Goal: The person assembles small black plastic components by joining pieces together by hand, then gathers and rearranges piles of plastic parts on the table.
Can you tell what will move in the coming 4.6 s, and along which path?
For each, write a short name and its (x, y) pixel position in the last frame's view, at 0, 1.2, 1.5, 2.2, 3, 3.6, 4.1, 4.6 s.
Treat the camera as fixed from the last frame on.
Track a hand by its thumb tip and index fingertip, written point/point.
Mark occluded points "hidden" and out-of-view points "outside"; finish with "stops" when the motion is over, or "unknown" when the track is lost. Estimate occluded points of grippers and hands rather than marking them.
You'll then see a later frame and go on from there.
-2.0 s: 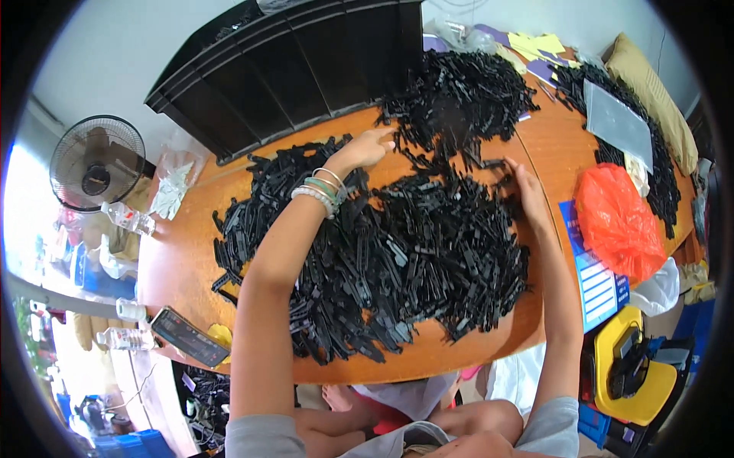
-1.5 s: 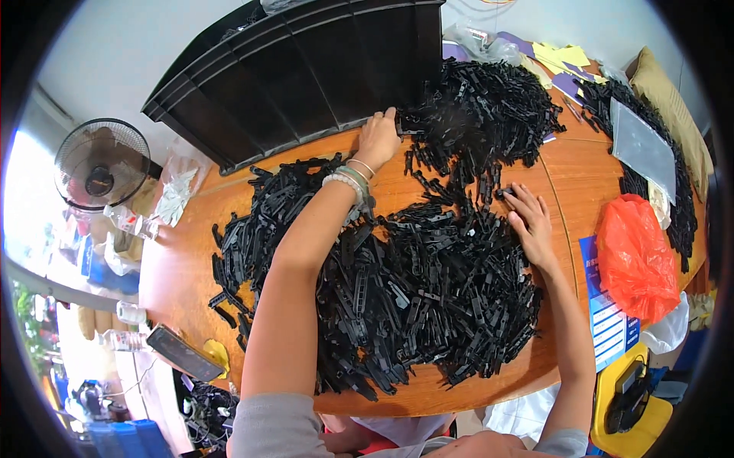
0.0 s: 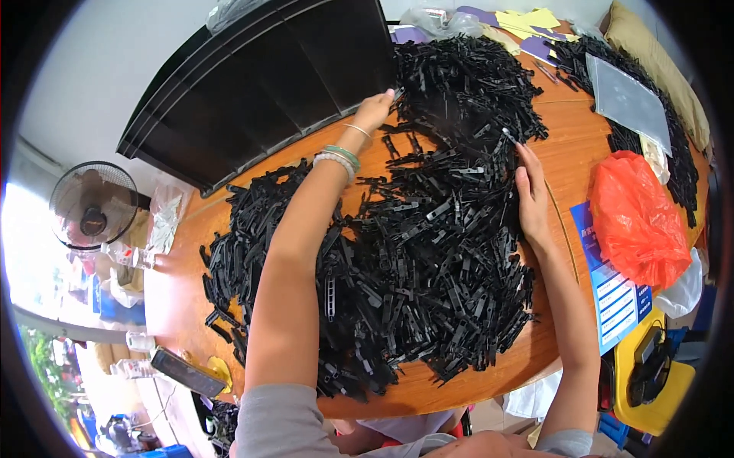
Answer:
pile of small black plastic parts: (459, 258) (475, 276) (463, 290) stops
smaller heap of black plastic parts: (464, 89) (471, 173) stops
black plastic clip body: hidden hidden hidden hidden (374, 431) (382, 442) (389, 434) hidden
left hand: (397, 89)/(395, 97) (502, 187)/(488, 169) (392, 341)/(395, 314) (358, 390)/(355, 389) (373, 441)/(381, 423) (380, 448)/(380, 434) (386, 445)/(386, 428) (339, 379)/(340, 373)
right hand: (517, 168)/(516, 145) (519, 190)/(517, 176) (546, 238)/(546, 219) (531, 339)/(533, 340) (397, 435)/(389, 433) (389, 444)/(388, 433) (400, 437)/(394, 425) (435, 386)/(431, 386)

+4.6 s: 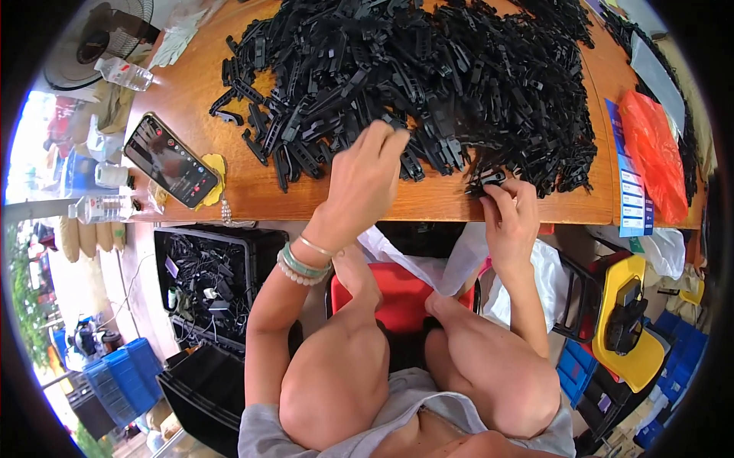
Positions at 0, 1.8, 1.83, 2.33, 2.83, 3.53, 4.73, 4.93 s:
black plastic clip body: (396, 128) (455, 241) (456, 242) (450, 242) hidden hidden hidden hidden
small black plastic insert: (493, 180) (464, 245) (465, 246) hidden hidden hidden hidden hidden
black plastic clip body: hidden hidden hidden hidden hidden (423, 194) (444, 239) (444, 247)
small black plastic insert: hidden (488, 181) (488, 181) (488, 181) (482, 184) (484, 193) (452, 245) (450, 252)
left hand: (394, 157)/(402, 142) (443, 254)/(450, 225) (444, 255)/(451, 226) (442, 257)/(451, 230) (407, 183)/(420, 168) (399, 191)/(402, 186) (443, 256)/(447, 221) (437, 263)/(444, 230)
right hand: (491, 197)/(496, 187) (457, 249)/(463, 223) (458, 248)/(464, 224) (454, 250)/(462, 229) (496, 193)/(498, 186) (494, 206)/(499, 190) (447, 252)/(458, 207) (445, 263)/(453, 220)

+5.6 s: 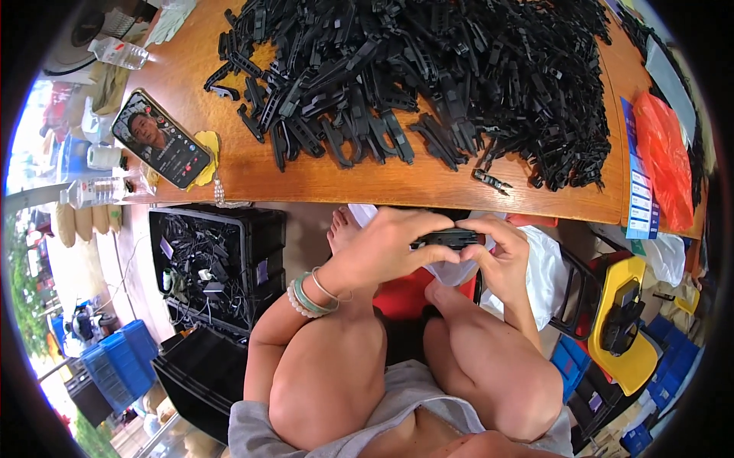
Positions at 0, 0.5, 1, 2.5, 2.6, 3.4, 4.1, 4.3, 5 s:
black plastic clip body: hidden hidden (469, 202) (457, 232) (458, 232) hidden hidden hidden hidden
small black plastic insert: (492, 181) (509, 193) (466, 220) (468, 236) (469, 236) hidden hidden hidden hidden
black plastic clip body: hidden hidden (435, 142) (435, 142) (435, 142) (434, 160) (455, 217) (458, 222) (451, 230)
small black plastic insert: hidden hidden hidden hidden hidden (494, 188) (465, 231) (469, 234) hidden
left hand: (443, 243)/(448, 220) (439, 176)/(433, 169) (448, 209)/(455, 199) (443, 245)/(452, 217) (444, 246)/(452, 219) (431, 174)/(420, 159) (452, 235)/(458, 209) (451, 244)/(456, 208) (443, 233)/(455, 208)
right hand: (457, 248)/(463, 224) (507, 192)/(510, 182) (470, 224)/(474, 214) (460, 236)/(464, 218) (461, 237)/(466, 219) (494, 200)/(500, 185) (473, 232)/(476, 228) (472, 234)/(484, 215) (473, 236)/(476, 212)

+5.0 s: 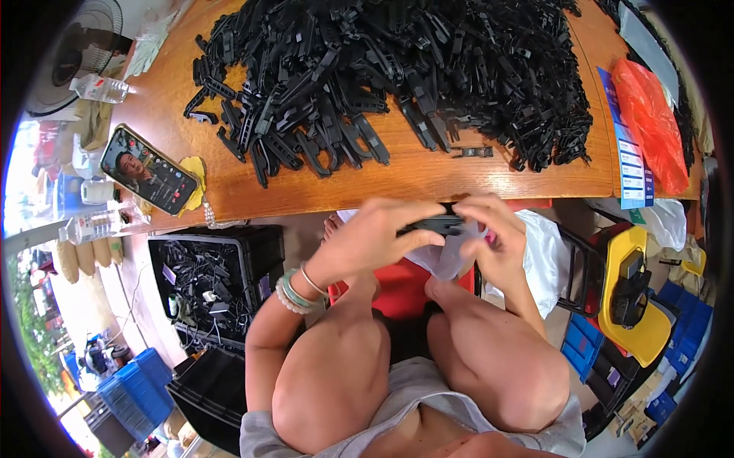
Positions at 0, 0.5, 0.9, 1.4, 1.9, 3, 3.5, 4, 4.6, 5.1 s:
black plastic clip body: (417, 124) (431, 139) (443, 207) (450, 214) (454, 227) hidden hidden hidden hidden hidden
small black plastic insert: (473, 151) (481, 173) (459, 222) (462, 227) (465, 232) hidden hidden hidden hidden hidden
black plastic clip body: hidden hidden (431, 127) (431, 127) (431, 127) (411, 154) (416, 186) (436, 209) (446, 226) (443, 229)
small black plastic insert: hidden hidden hidden hidden hidden (462, 145) (430, 199) (431, 220) (454, 235) hidden
left hand: (429, 228)/(439, 202) (417, 159)/(420, 150) (436, 196)/(443, 195) (444, 237)/(448, 202) (448, 249)/(448, 221) (400, 150)/(404, 142) (403, 178)/(423, 181) (413, 208)/(422, 202) (441, 243)/(443, 210) (433, 242)/(438, 218)
right hand: (461, 228)/(461, 203) (474, 181)/(477, 167) (466, 225)/(466, 215) (463, 228)/(475, 205) (460, 237)/(468, 216) (453, 166)/(458, 146) (452, 205)/(440, 183) (436, 229)/(435, 213) (452, 236)/(463, 198) (448, 235)/(452, 213)

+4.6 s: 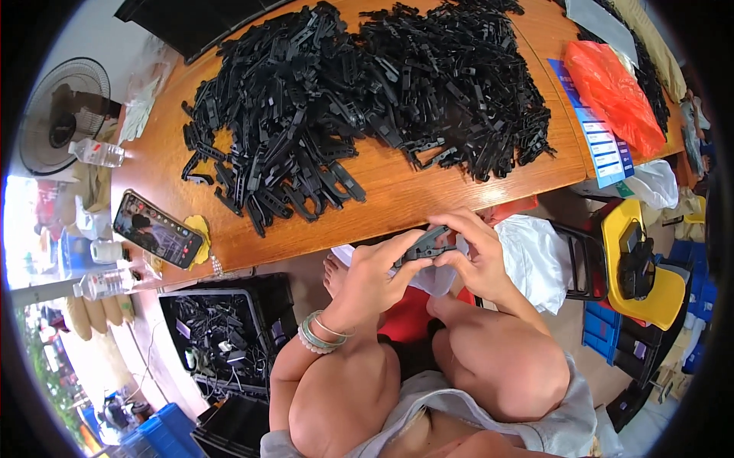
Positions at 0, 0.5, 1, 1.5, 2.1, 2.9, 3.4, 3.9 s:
black plastic clip body: (422, 245) (421, 248) (410, 246) (408, 247) (406, 246) (406, 247) (407, 245) (406, 240)
left hand: (424, 261)/(420, 231) (418, 262)/(419, 240) (402, 254)/(400, 239) (405, 259)/(403, 243) (399, 255)/(396, 238) (401, 254)/(401, 238) (395, 249)/(398, 231) (391, 244)/(391, 226)
right hand: (432, 253)/(435, 217) (430, 253)/(429, 233) (418, 253)/(416, 229) (415, 252)/(412, 231) (420, 244)/(412, 228) (422, 243)/(411, 226) (425, 242)/(418, 225) (423, 238)/(416, 221)

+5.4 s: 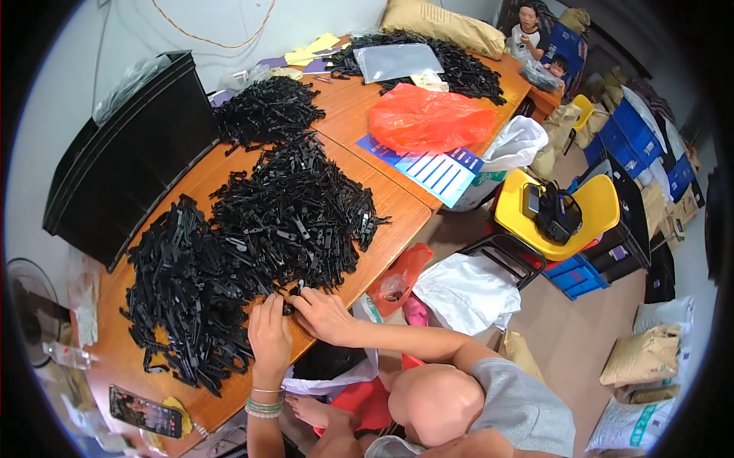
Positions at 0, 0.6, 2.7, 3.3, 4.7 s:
black plastic clip body: hidden (279, 356) (327, 344) (337, 350) (316, 351)
small black plastic insert: (291, 302) (284, 307) (344, 342) (345, 349) hidden
left hand: (281, 317)/(277, 298) (275, 343)/(279, 339) (335, 361)/(318, 342) (340, 366)/(322, 351) (313, 368)/(308, 353)
right hand: (296, 312)/(290, 296) (292, 314)/(291, 303) (338, 349)/(333, 336) (341, 356)/(328, 337) (315, 361)/(297, 343)

